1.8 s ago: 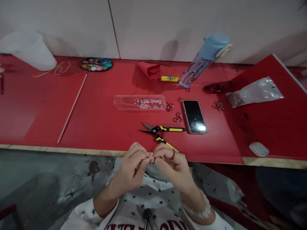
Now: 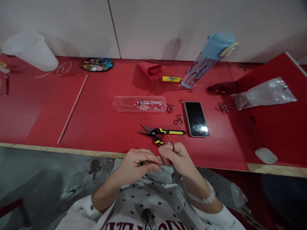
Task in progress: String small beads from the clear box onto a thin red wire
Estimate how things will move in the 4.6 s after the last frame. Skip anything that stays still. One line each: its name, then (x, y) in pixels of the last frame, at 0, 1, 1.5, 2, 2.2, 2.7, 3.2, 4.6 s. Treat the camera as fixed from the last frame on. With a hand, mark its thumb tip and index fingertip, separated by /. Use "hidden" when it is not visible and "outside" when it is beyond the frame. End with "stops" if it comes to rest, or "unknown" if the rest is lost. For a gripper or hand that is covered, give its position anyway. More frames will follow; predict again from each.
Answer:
thin red wire with pink bead: (160, 165) (167, 160) (163, 164) (152, 149) (154, 127) (150, 117) stops
left hand: (163, 166)/(163, 168) (168, 158)/(166, 158) (164, 163)/(161, 163) (153, 149)/(151, 148) (156, 130)/(152, 128) (153, 118)/(148, 119) (150, 117)/(150, 120) (149, 116)/(150, 119)

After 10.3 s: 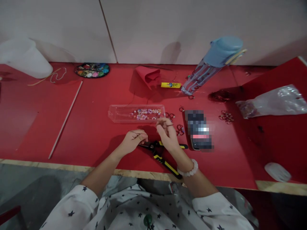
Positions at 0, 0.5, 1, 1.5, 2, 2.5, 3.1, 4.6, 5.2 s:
thin red wire with pink bead: (146, 139) (144, 135) stops
left hand: (148, 133)/(146, 143) (144, 131)/(144, 140) (145, 131)/(143, 140) (147, 134)/(144, 142) (144, 129)/(141, 139) (146, 130)/(142, 139) (148, 131)/(144, 139) (145, 133)/(145, 139) (145, 133)/(143, 140)
right hand: (157, 125)/(155, 124) (148, 135)/(145, 130) (147, 136)/(146, 138) (145, 137)/(149, 139) (148, 135)/(144, 134) (145, 139)/(145, 140) (147, 135)/(147, 137) (147, 135)/(144, 134) (150, 136)/(146, 136)

